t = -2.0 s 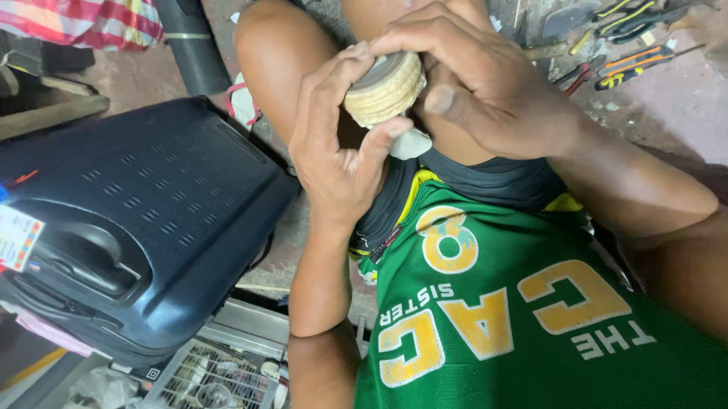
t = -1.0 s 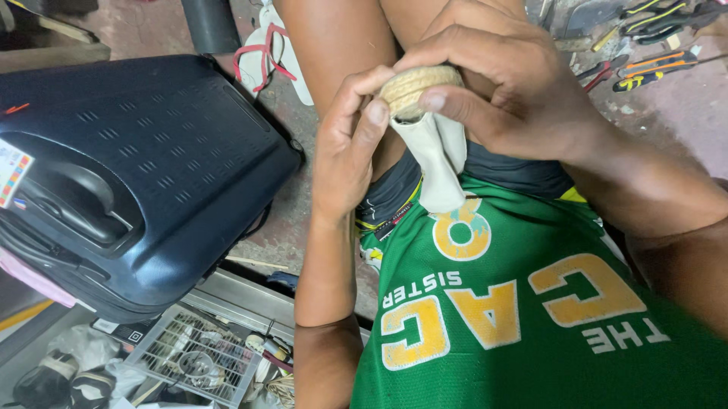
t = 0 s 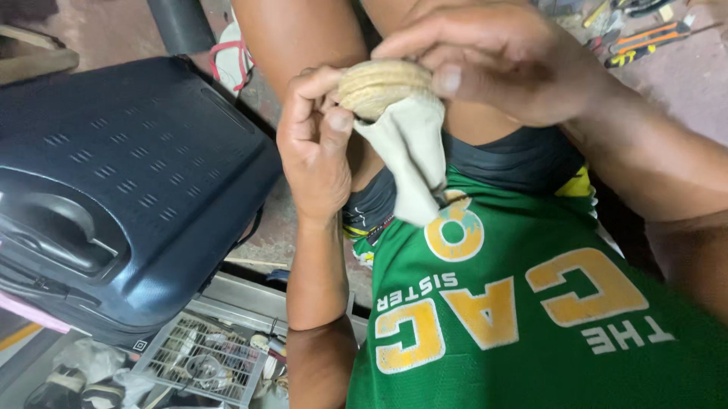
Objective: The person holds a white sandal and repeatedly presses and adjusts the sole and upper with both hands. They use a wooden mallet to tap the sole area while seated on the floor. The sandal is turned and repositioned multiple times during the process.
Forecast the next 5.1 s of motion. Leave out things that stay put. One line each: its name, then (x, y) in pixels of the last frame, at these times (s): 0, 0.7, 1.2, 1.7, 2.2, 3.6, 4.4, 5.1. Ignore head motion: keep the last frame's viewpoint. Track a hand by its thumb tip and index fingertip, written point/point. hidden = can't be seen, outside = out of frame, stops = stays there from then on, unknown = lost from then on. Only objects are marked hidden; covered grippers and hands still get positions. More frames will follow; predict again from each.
white wedge sandal with woven sole: (398, 123) (396, 147) (406, 156) (391, 151) (389, 155) (373, 83) outside (410, 0)
left hand: (347, 115)/(348, 90) (355, 110)/(360, 107) (371, 106)/(376, 117) (333, 119)/(354, 121) (336, 153)/(351, 117) (322, 139)/(283, 82) (367, 62)/outside outside
right hand: (431, 85)/(390, 56) (394, 135)/(380, 101) (394, 111)/(397, 107) (409, 146)/(385, 103) (389, 149)/(381, 105) (422, 89)/(402, 48) (437, 11)/outside outside/(417, 2)

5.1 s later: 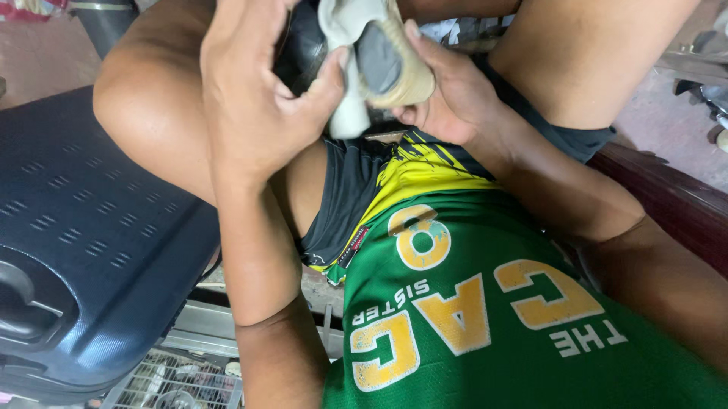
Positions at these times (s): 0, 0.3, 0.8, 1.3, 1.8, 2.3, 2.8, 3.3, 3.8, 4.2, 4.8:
white wedge sandal with woven sole: (373, 51) (392, 35) (458, 22) (465, 12) (431, 4) outside outside outside outside outside (369, 81)
left hand: (325, 60)/(304, 5) outside outside outside outside outside outside (281, 11)/outside (293, 3)/outside (290, 29)/outside (202, 77)/outside
right hand: (422, 30)/(378, 43) (448, 23)/(373, 64) (464, 43)/(387, 60) (478, 27)/(404, 60) (477, 13)/(397, 66) (474, 10)/(398, 53) (486, 12)/(400, 42) outside/(403, 22) outside/(401, 31) (509, 37)/(404, 35) (410, 132)/(410, 42)

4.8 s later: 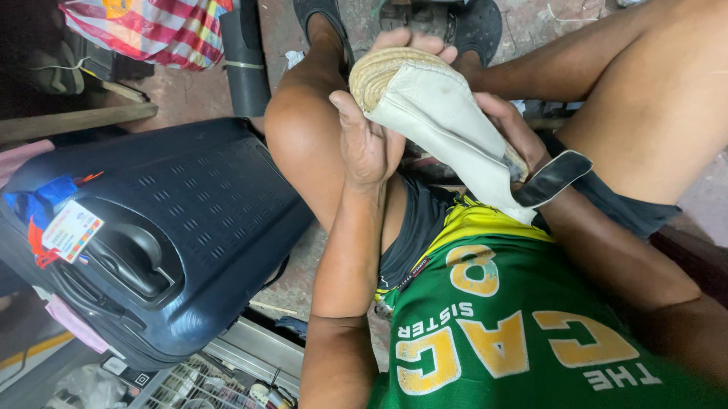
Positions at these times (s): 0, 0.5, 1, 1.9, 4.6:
white wedge sandal with woven sole: (441, 123) (442, 128) (443, 104) (387, 109) (434, 57)
left hand: (331, 99)/(406, 42) (348, 90)/(429, 46) (419, 80)/(418, 40) (371, 63)/(386, 55) (443, 35)/(402, 30)
right hand: (466, 172)/(478, 101) (456, 192)/(476, 110) (450, 181)/(495, 90) (496, 287)/(491, 238) unknown

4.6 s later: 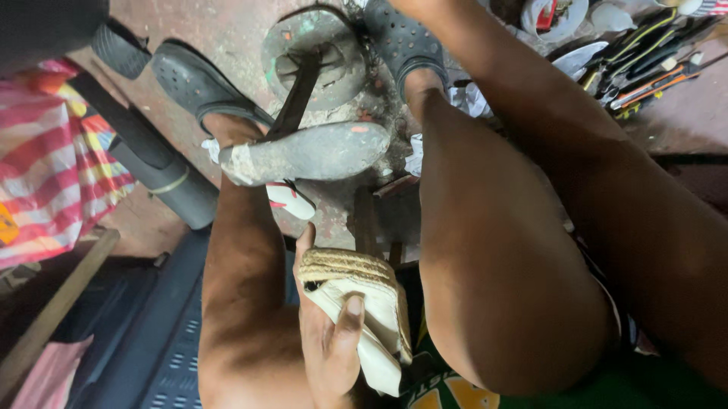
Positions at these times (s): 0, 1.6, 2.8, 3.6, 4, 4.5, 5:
white wedge sandal with woven sole: (362, 309) (329, 329) outside (396, 266) (462, 361) (456, 367) (463, 374)
wooden-handled hammer: hidden (565, 140) hidden outside outside outside outside
left hand: (359, 298)/(305, 230) (332, 327)/(269, 277) outside/(469, 386) (411, 270)/(349, 232) (478, 375)/(444, 328) (481, 379)/(443, 338) (489, 380)/(441, 349)

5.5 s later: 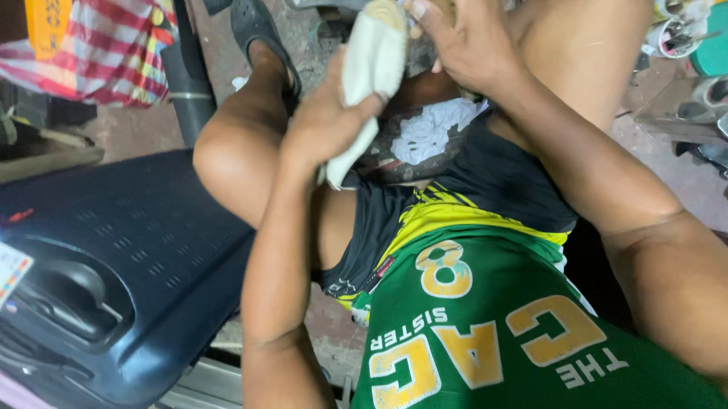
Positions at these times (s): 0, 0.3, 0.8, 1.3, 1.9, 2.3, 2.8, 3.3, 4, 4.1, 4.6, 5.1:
white wedge sandal with woven sole: (366, 77) (341, 40) (346, 50) (361, 45) (368, 60) (373, 62) (372, 28) (365, 24) (407, 73) (406, 71) (384, 58) (379, 51)
wooden-handled hammer: (441, 14) (416, 5) outside outside (473, 7) outside outside outside (501, 0) (492, 10) (459, 22) (452, 15)
left hand: (379, 101)/(339, 44) (354, 45)/(317, 21) (359, 40)/(324, 25) (370, 47)/(325, 24) (359, 66)/(359, 18) (355, 88)/(389, 37) (387, 58)/outside (376, 58)/outside (360, 38)/outside (342, 33)/outside (370, 101)/(324, 30) (377, 98)/(329, 30)

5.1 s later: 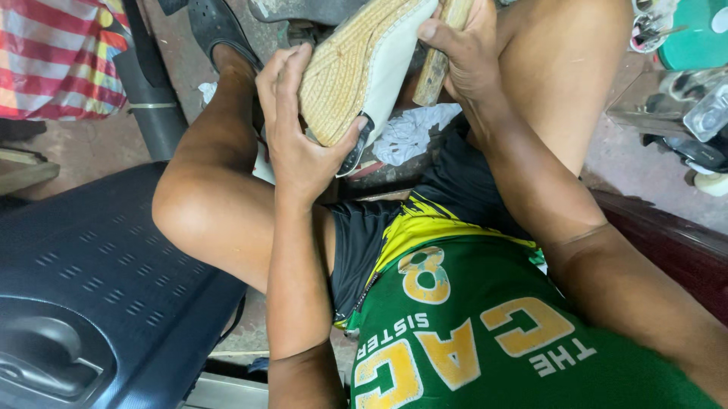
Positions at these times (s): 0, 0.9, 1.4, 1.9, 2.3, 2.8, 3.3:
white wedge sandal with woven sole: (362, 70) (370, 83) (378, 119) (383, 124) (383, 126) (374, 128) (370, 128)
wooden-handled hammer: (444, 43) (433, 53) (426, 85) (419, 96) (415, 105) (409, 108) (405, 107)
left hand: (363, 121)/(306, 56) (348, 104)/(323, 59) (351, 81)/(364, 65) (345, 76)/(358, 75) (372, 89)/(360, 66) (358, 77)/(342, 56) (356, 82)/(343, 52)
right hand: (423, 22)/(423, 1) (407, 32)/(414, 6) (392, 73)/(403, 54) (388, 73)/(396, 61) (382, 73)/(384, 69) (378, 69)/(381, 68) (382, 68)/(388, 69)

